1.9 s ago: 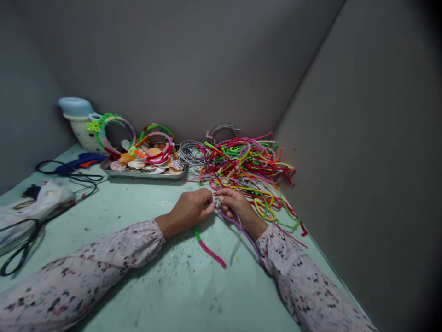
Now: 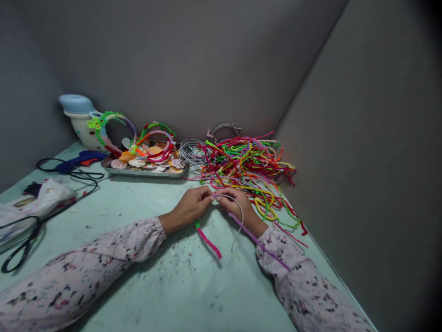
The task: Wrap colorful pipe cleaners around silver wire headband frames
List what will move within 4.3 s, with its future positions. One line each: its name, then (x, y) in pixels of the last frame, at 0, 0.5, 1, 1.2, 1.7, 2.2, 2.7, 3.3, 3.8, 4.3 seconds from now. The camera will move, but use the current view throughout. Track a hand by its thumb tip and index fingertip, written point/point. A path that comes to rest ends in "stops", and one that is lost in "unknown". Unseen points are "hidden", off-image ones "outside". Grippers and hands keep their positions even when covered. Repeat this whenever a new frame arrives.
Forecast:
partly wrapped silver wire headband: (213, 196) (212, 200) (211, 206) (211, 205) (210, 204) (209, 202) (209, 195) (211, 192) (213, 199) (213, 203)
purple pipe cleaner: (251, 236) (242, 222) (229, 201) (228, 199) (232, 194) (228, 194) (217, 181) (237, 180) (253, 190) (257, 201)
left hand: (214, 198)/(213, 202) (216, 204)/(211, 207) (210, 209)/(209, 210) (209, 209)/(207, 211) (211, 206)/(209, 210) (212, 200)/(208, 205) (210, 192)/(207, 195) (211, 188)/(210, 192) (216, 195)/(215, 202) (216, 199)/(214, 204)
right hand: (218, 198)/(215, 196) (218, 203)/(214, 200) (216, 207)/(213, 208) (213, 210)/(210, 206) (213, 208)/(211, 203) (216, 207)/(215, 200) (227, 208)/(223, 208) (224, 193)/(220, 185) (219, 197)/(216, 196) (218, 200)/(216, 201)

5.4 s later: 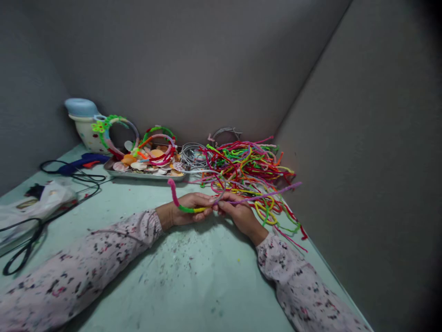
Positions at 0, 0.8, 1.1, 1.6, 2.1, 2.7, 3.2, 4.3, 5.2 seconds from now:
partly wrapped silver wire headband: (213, 205) (214, 199) (215, 193) (215, 195) (215, 195) (214, 196) (214, 196) stops
purple pipe cleaner: (257, 197) (247, 189) (246, 179) (241, 180) (243, 185) (245, 189) (248, 190) (249, 195) (242, 230)
right hand: (220, 203)/(217, 205) (222, 194)/(219, 192) (228, 190)/(221, 193) (223, 198)/(219, 194) (222, 199)/(219, 195) (223, 200)/(218, 195) (223, 200)/(219, 196) (219, 202)/(216, 200) (220, 204)/(213, 204)

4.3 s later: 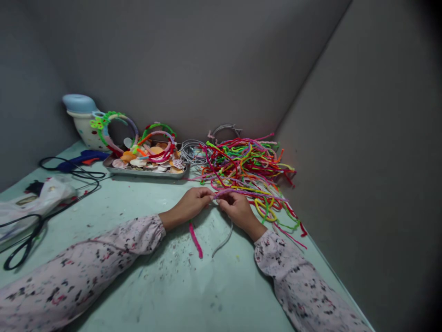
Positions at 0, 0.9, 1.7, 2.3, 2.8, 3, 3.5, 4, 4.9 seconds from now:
purple pipe cleaner: (249, 194) (242, 229) (247, 230) (244, 235) (244, 234) (244, 236) (241, 240) stops
right hand: (219, 201)/(216, 198) (219, 203)/(213, 202) (217, 199)/(218, 203) (217, 203)/(216, 203) (216, 202)/(218, 204) stops

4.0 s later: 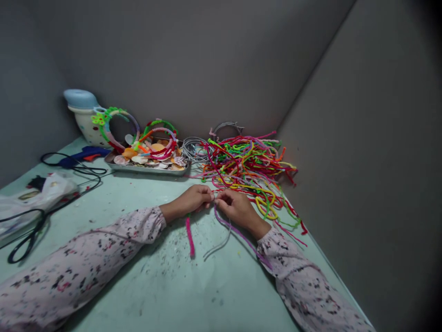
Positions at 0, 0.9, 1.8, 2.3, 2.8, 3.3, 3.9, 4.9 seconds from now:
purple pipe cleaner: (242, 236) (241, 238) (242, 240) (254, 217) (248, 229) (245, 227) (232, 221) (239, 207)
right hand: (217, 201)/(216, 202) (218, 204)/(218, 204) (218, 203)/(217, 203) (219, 197)/(215, 194) (218, 199)/(216, 196) (218, 200)/(215, 197) (221, 203)/(215, 199) (229, 193)/(228, 187)

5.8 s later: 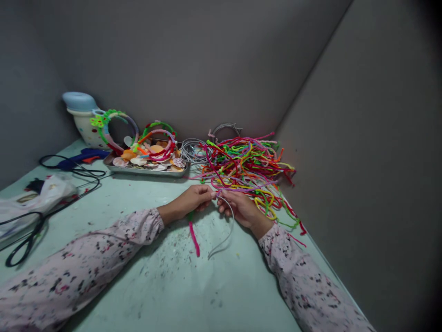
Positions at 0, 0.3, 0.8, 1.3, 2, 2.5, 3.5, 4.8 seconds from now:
purple pipe cleaner: (240, 186) (242, 189) (243, 191) (249, 195) (251, 195) (248, 214) (250, 211) (239, 227)
left hand: (216, 193)/(212, 201) (219, 196)/(212, 203) (219, 198)/(214, 206) (217, 195)/(216, 202) (217, 198)/(215, 201) (216, 199)/(215, 200) (216, 201)/(216, 201) (214, 202)/(215, 201)

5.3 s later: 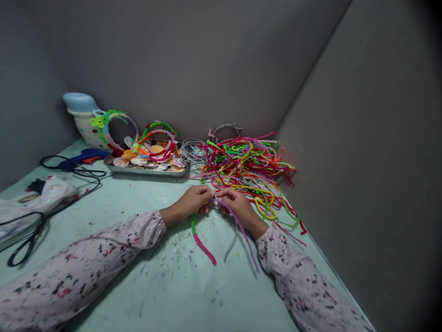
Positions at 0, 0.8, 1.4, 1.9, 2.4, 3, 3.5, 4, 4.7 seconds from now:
left hand: (216, 192)/(213, 200) (218, 199)/(210, 206) (218, 200)/(213, 206) (217, 201)/(214, 205) (215, 203)/(215, 205) (216, 203)/(214, 205) (215, 203)/(215, 205) (214, 203)/(214, 204) (217, 200)/(216, 203)

